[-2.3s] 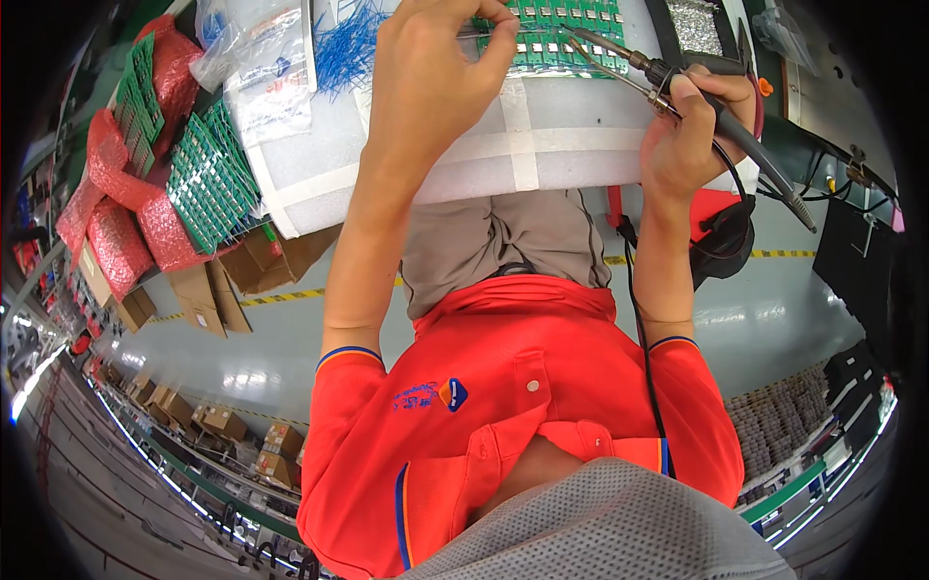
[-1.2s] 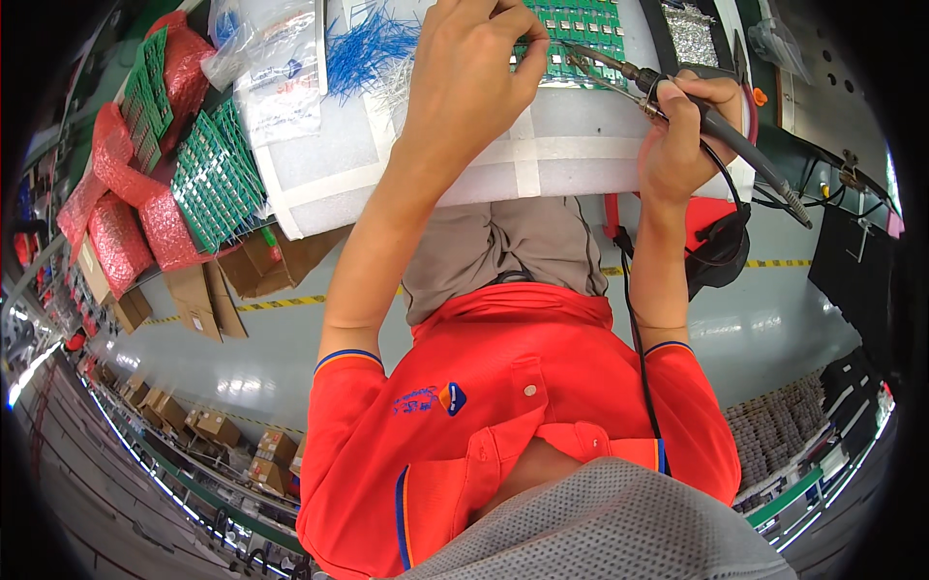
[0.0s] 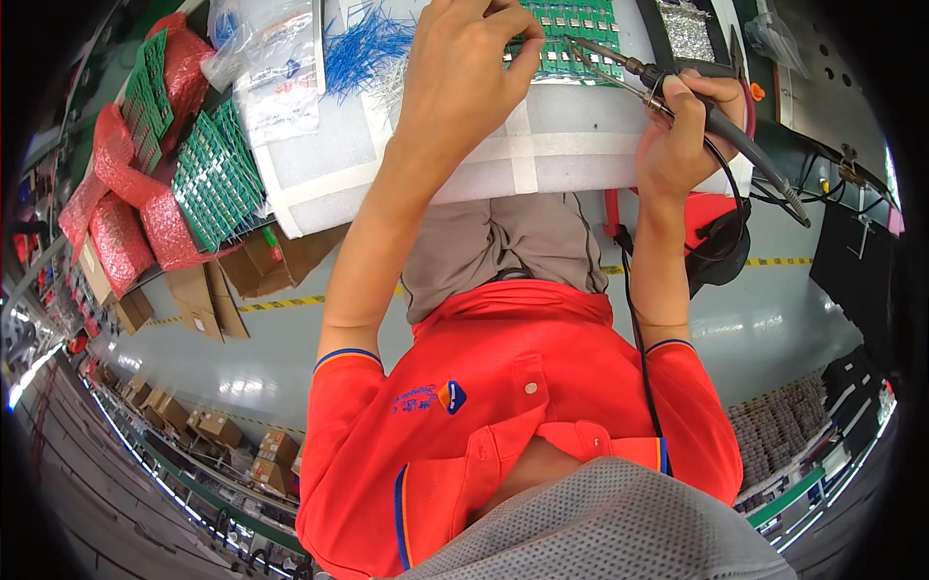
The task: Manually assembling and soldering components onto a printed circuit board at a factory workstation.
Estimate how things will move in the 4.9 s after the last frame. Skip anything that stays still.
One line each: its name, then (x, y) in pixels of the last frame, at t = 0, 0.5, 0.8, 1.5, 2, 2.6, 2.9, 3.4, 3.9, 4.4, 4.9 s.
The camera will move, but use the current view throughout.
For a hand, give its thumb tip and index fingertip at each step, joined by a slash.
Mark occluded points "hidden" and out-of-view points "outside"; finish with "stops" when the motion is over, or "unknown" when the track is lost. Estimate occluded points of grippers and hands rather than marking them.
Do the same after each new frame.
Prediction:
soldering iron with solder feed tube: (685, 99) (696, 115) (653, 61) (646, 60) (683, 85) (679, 87) (681, 83) (681, 85) (673, 73) (659, 46) (677, 65)
short blue wire: hidden hidden hidden hidden hidden hidden hidden (346, 29) (401, 14) hidden hidden
left hand: (536, 43)/(532, 35) (610, 129)/(598, 106) outside (751, 373)/(768, 377) (344, 52)/(341, 50) (353, 64)/(342, 64) (347, 58)/(336, 53) (343, 54)/(342, 36) (383, 32)/(386, 16) (595, 59)/(597, 50) (597, 71)/(606, 57)
right hand: (674, 80)/(688, 84) (680, 90)/(697, 91) (681, 82)/(694, 83) (671, 59)/(676, 54) (679, 67)/(692, 71) (676, 74)/(687, 78) (677, 71)/(688, 75) (678, 72)/(689, 77) (665, 69)/(668, 52) (619, 64)/(652, 23) (612, 68)/(652, 25)

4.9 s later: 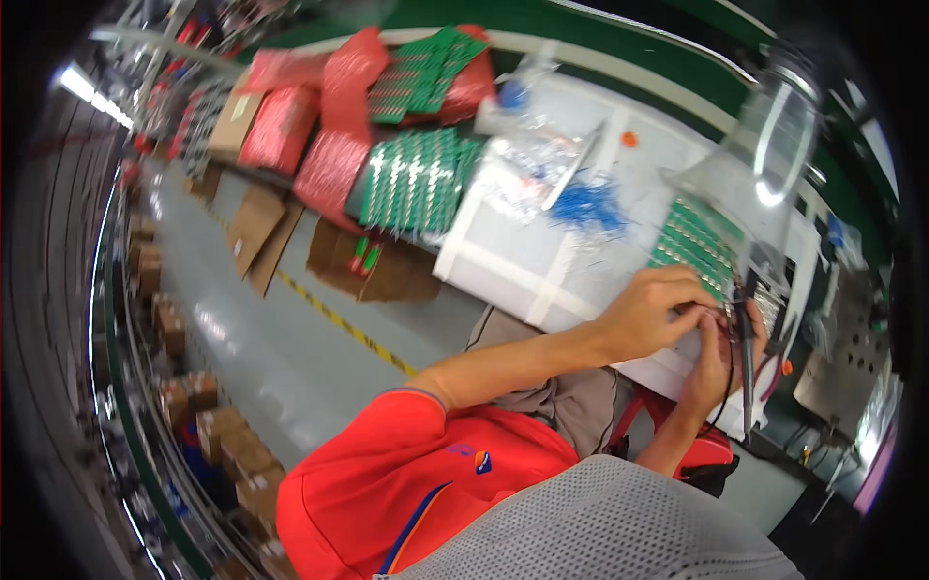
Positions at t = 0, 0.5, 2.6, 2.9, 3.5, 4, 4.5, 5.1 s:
soldering iron with solder feed tube: (745, 333) (730, 339) (741, 363) (740, 358) (744, 363) (766, 394) (770, 398) (751, 375)
left hand: (701, 317)/(710, 311) (679, 314)/(682, 311) (687, 279)/(684, 279) (688, 280)/(687, 281) (688, 280)/(688, 280) (681, 280)/(682, 278) (680, 274)/(680, 272) (694, 287)/(695, 282)
right hand: (707, 318)/(746, 300) (694, 319)/(733, 299) (732, 350)/(749, 356) (732, 347)/(747, 354) (736, 355)/(753, 358) (763, 392)/(773, 385) (779, 414)/(782, 380) (748, 362)/(763, 366)

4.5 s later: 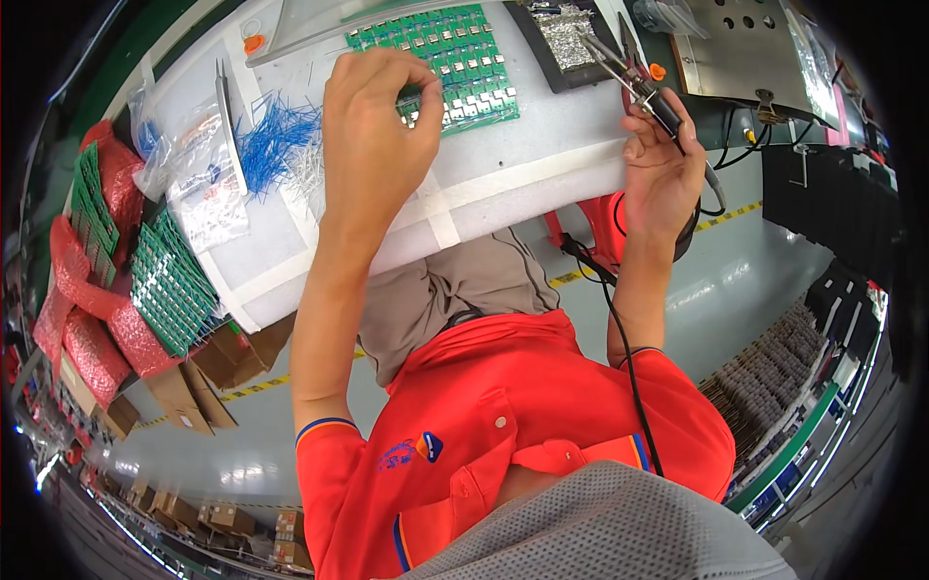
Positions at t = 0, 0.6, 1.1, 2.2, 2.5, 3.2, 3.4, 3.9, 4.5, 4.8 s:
soldering iron with solder feed tube: (666, 116) (620, 113) (605, 117) (619, 122) (617, 121) (621, 121) (623, 123) (625, 125) (625, 123) (629, 117)
short blue wire: (446, 80) (464, 82) (468, 86) (488, 81) (486, 79) (488, 77) (485, 75) (505, 76) (504, 74) hidden
left hand: (429, 89)/(425, 88) (450, 89)/(444, 84) (450, 85)/(445, 85) (467, 82)/(461, 82) (471, 82)/(466, 83) (469, 80)/(463, 84) (465, 80)/(458, 83) (492, 74)/(486, 73) (490, 73)/(484, 72) (469, 76)/(463, 72)
right hand: (692, 127)/(663, 88) (604, 102)/(627, 92) (583, 108)/(610, 102) (605, 115)/(629, 109) (597, 109)/(620, 106) (597, 109)/(622, 106) (601, 111)/(627, 108) (601, 111)/(627, 111) (601, 107)/(627, 108) (610, 106)/(636, 108)

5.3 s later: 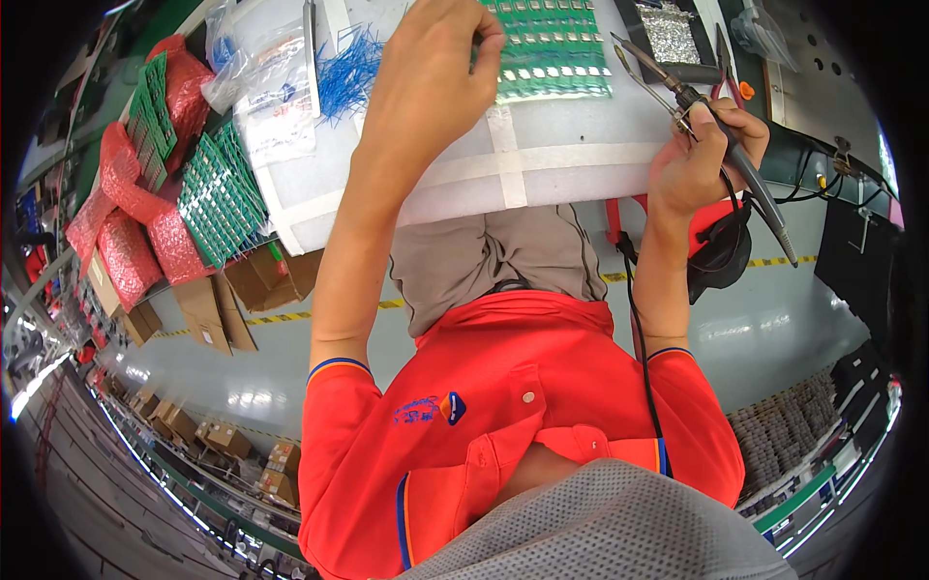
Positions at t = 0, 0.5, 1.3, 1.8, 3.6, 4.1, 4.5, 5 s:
soldering iron with solder feed tube: (710, 123) (646, 112) (610, 101) (618, 100) (614, 80) (637, 91) (641, 92) (649, 85)
left hand: (500, 39)/(489, 37) (452, 73)/(443, 71) (461, 71)/(453, 69) unknown
right hand: (696, 106)/(721, 112) (618, 102)/(655, 96) (574, 92)/(603, 84) (584, 91)/(615, 80) (581, 67)/(612, 64) (610, 75)/(639, 71) (613, 74)/(640, 70) (628, 72)/(653, 70)

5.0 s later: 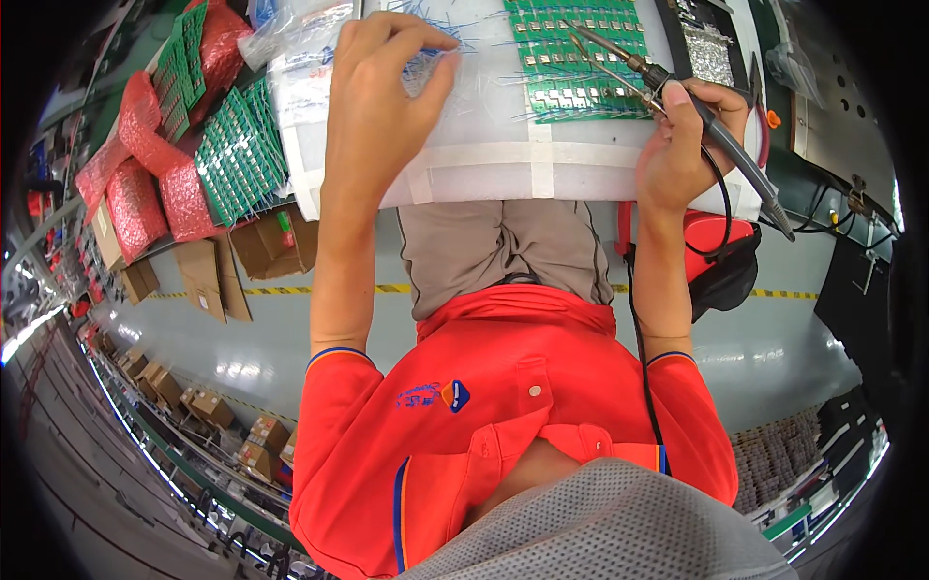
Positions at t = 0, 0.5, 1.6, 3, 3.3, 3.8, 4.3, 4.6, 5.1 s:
soldering iron with solder feed tube: (690, 101) (734, 137) (740, 163) (737, 153) (743, 158) (733, 149) stops
short blue wire: (467, 51) (592, 78) hidden (632, 75) hidden hidden hidden hidden hidden
short blue wire: hidden hidden hidden hidden hidden (469, 28) (616, 80) (615, 76) (613, 73)
left hand: (452, 62)/(444, 51) (572, 84)/(568, 73) (609, 73)/(608, 70) (616, 65)/(610, 61) (526, 46)/(520, 36) (455, 42)/(456, 26) (591, 80)/(591, 73) (591, 77)/(588, 71) (591, 70)/(590, 67)
right hand: (671, 86)/(695, 88) (721, 115)/(745, 125) (730, 140)/(743, 148) (719, 129)/(734, 139) (730, 136)/(746, 145) (719, 128)/(734, 133) stops

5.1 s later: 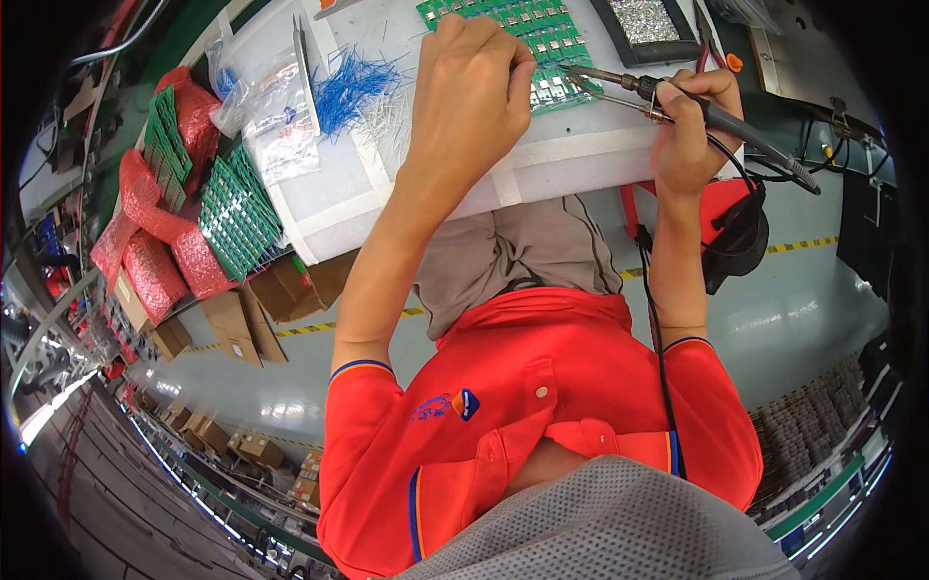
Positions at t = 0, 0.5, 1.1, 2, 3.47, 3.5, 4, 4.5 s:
soldering iron with solder feed tube: (688, 103) (679, 98) (707, 105) (700, 100) stops
short white wire: hidden hidden hidden hidden hidden hidden (399, 129) (443, 92)
left hand: (523, 67)/(521, 65) (519, 66)/(513, 65) (340, 91)/(333, 92) (380, 120)/(370, 119) (394, 129)/(401, 113) (394, 130)/(401, 114) (381, 137)/(383, 126) (421, 104)/(421, 96)
right hand: (667, 87)/(688, 91) (658, 83)/(675, 85) (695, 84)/(708, 92) (693, 82)/(705, 84) stops

